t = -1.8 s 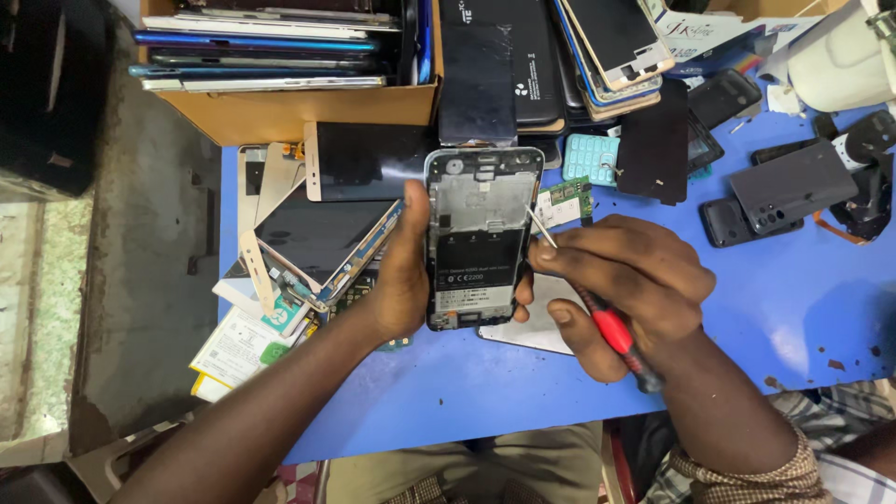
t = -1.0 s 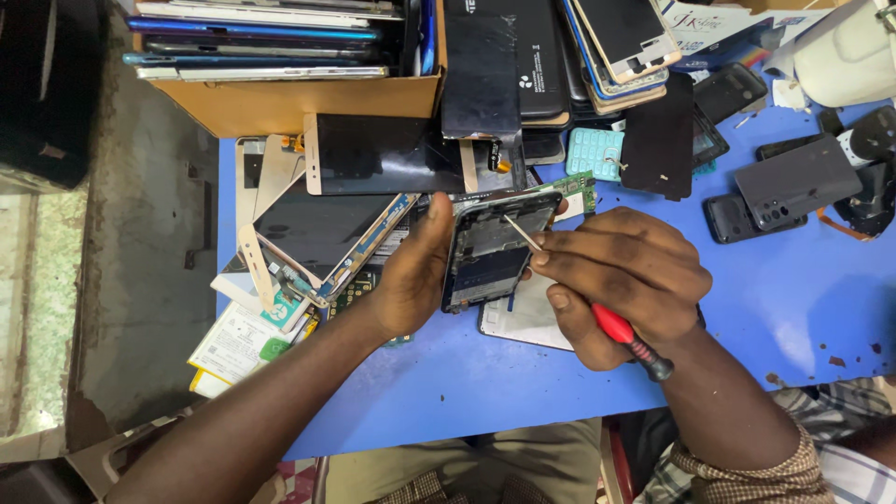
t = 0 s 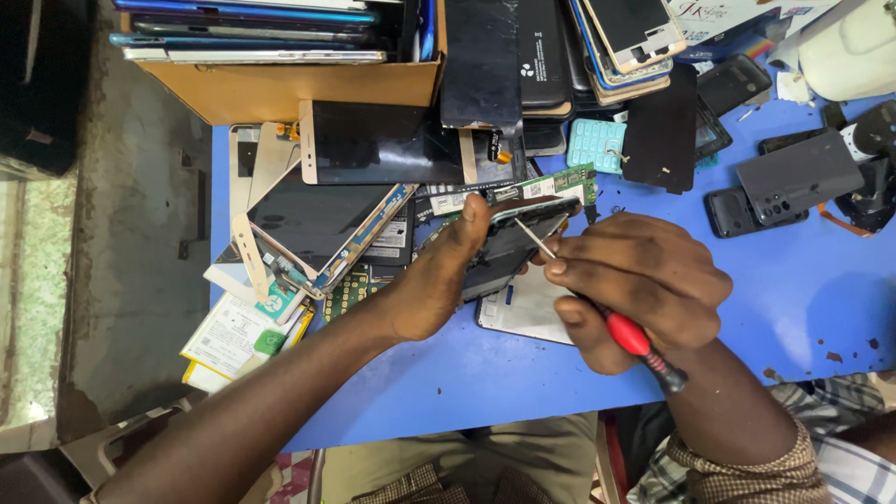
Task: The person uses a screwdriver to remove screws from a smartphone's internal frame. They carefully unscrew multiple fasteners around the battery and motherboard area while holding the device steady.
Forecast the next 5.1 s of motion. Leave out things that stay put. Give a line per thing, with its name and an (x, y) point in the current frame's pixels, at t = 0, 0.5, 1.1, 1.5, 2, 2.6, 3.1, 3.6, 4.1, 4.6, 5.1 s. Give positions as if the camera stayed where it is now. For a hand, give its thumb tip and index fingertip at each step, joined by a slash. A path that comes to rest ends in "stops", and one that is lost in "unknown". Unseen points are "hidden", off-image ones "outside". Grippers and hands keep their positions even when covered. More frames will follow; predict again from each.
light blue smartphone with open back: (510, 246) (509, 245) (509, 244) (525, 222) (516, 221) (521, 208) (528, 204) (503, 208) (480, 177) (495, 193) (512, 199)
red and black screwdriver: (610, 315) (593, 317) (597, 317) (619, 335) (628, 284) (683, 226) (698, 168) (668, 187) (683, 178) (631, 181) (655, 171)
left hand: (467, 202)/(533, 227) (474, 203)/(531, 221) (474, 202)/(552, 205) (486, 220)/(548, 183) (475, 209)/(539, 188) (522, 220)/(529, 184) (517, 229)/(515, 169) (437, 156)/(511, 170) (492, 229)/(472, 139) (460, 169)/(503, 149) (462, 174)/(523, 159)
right hand: (552, 290)/(562, 263) (537, 286)/(546, 271) (539, 280)/(545, 267) (557, 288)/(562, 274) (574, 263)/(562, 249) (646, 200)/(621, 188) (740, 143)/(672, 151) (713, 174)/(622, 156) (697, 147)/(649, 139) (562, 181)/(593, 136) (554, 192)/(626, 115)

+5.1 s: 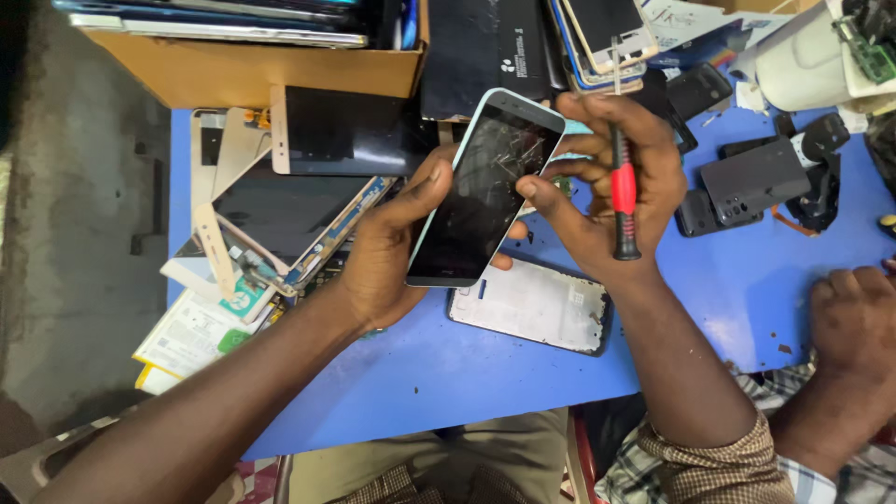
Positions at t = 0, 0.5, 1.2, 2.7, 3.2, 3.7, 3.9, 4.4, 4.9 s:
light blue smartphone with open back: (486, 189) (474, 210) (464, 212) (471, 220) (461, 226) (463, 229) (461, 232) (462, 225) (459, 219)
red and black screwdriver: (622, 162) (584, 167) (587, 179) (589, 208) (586, 211) (568, 233) (563, 239) (543, 254) (530, 260)
left hand: (437, 162)/(495, 150) (487, 218)/(470, 134) (493, 214)/(478, 162) (496, 225)/(486, 173) (481, 211)/(478, 148) (480, 219)/(474, 137) (478, 217)/(469, 138) (477, 212)/(460, 136) (476, 209)/(459, 138)
right hand: (526, 183)/(594, 107) (520, 192)/(546, 122) (523, 196)/(545, 150) (528, 180)/(550, 166) (536, 194)/(530, 171) (529, 212)/(496, 203) (519, 215)/(490, 208) (509, 224)/(480, 214) (495, 240)/(477, 235)

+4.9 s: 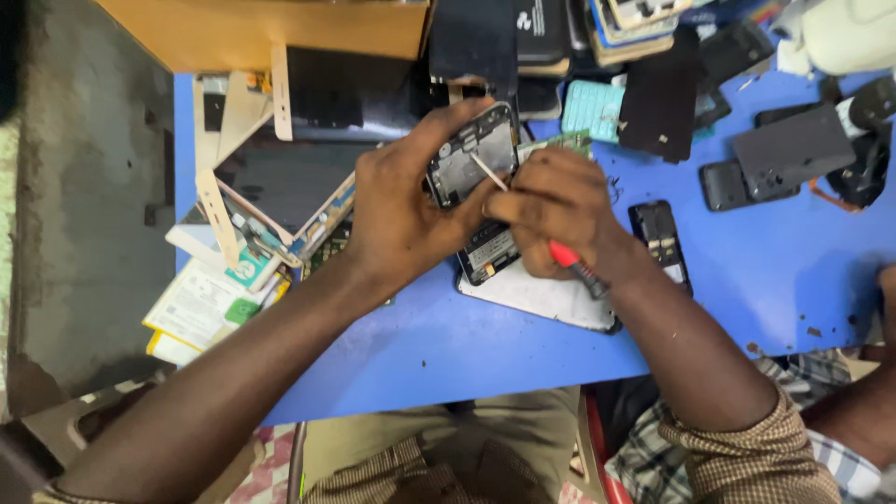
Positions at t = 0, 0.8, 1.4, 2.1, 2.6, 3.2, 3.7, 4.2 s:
light blue smartphone with open back: (476, 193) (502, 159) (505, 166) (502, 151) (513, 150) (490, 140) (478, 133) (475, 131)
red and black screwdriver: (549, 238) (580, 174) (542, 191) (609, 131) (626, 110) (604, 139) (529, 238) (523, 249)
left hand: (494, 183)/(478, 107) (494, 191)/(469, 53) (481, 205)/(478, 65) (465, 157)/(435, 48) (482, 155)/(494, 116) (416, 118)/(534, 150) (417, 119)/(509, 168) (417, 118)/(505, 172)
right hand: (512, 216)/(494, 210) (522, 161)/(538, 137) (515, 172)/(514, 164) (534, 133)/(587, 81) (566, 130)/(602, 70) (525, 151)/(579, 92) (475, 214)/(487, 213) (472, 247)/(488, 232)

